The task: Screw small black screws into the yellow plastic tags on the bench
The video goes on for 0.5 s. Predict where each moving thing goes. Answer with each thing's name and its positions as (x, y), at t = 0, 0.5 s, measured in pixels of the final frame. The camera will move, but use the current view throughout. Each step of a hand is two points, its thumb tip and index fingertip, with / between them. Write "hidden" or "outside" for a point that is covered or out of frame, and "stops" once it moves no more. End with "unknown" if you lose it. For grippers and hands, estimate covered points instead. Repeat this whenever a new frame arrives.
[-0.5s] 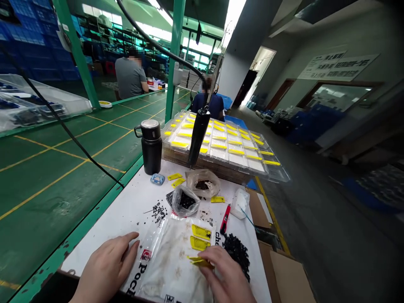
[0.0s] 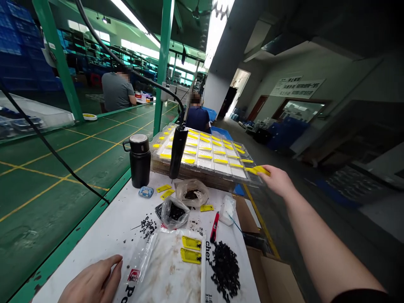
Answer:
right hand: (256, 165)/(257, 167) (253, 176)/(255, 174)

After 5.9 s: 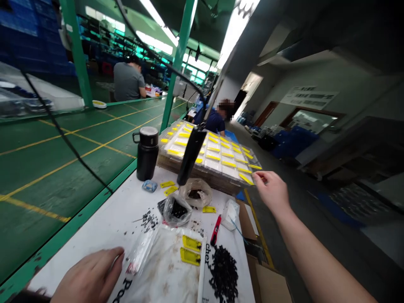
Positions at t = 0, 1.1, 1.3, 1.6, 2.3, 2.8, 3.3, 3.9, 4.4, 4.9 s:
yellow plastic tag: (191, 257) (185, 252) (186, 247) (196, 235) (228, 170) (228, 171) (210, 164) (210, 164) hidden hidden
yellow plastic tag: (192, 243) (187, 239) (188, 239) (193, 231) (233, 167) (232, 167) hidden hidden hidden hidden
left hand: (122, 263)/(123, 256) (126, 257)/(125, 254) (127, 256)/(125, 253) (126, 256)/(125, 253) (123, 257)/(124, 254) (123, 255)/(124, 255) (122, 257)/(124, 254) (121, 257)/(123, 256) (120, 259)/(124, 259) (120, 261)/(123, 263)
right hand: (254, 173)/(255, 175) (193, 263)/(188, 248) (195, 251)/(189, 245) (205, 237)/(197, 233) (228, 169)/(233, 169) (229, 170)/(234, 171) (211, 162)/(213, 159) (213, 162)/(218, 164) (190, 158)/(194, 156) (185, 148)/(185, 145)

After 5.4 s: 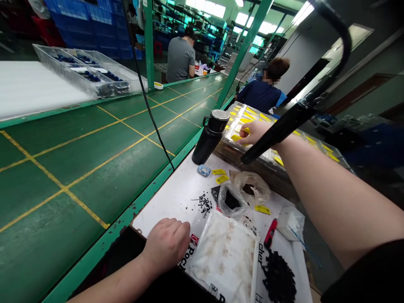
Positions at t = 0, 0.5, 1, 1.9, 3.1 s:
yellow plastic tag: hidden (279, 251) (255, 253) (253, 247) (254, 240)
yellow plastic tag: hidden (261, 242) (231, 229) (230, 230) (235, 227)
left hand: (186, 230)/(186, 236) (190, 231)/(189, 232) (212, 229)/(211, 225) (229, 232)/(223, 229) (228, 221)/(230, 220)
right hand: (237, 137)/(241, 132) (259, 241)/(255, 242) (250, 250)/(240, 235) (257, 233)/(253, 236) (312, 190)/(304, 191)

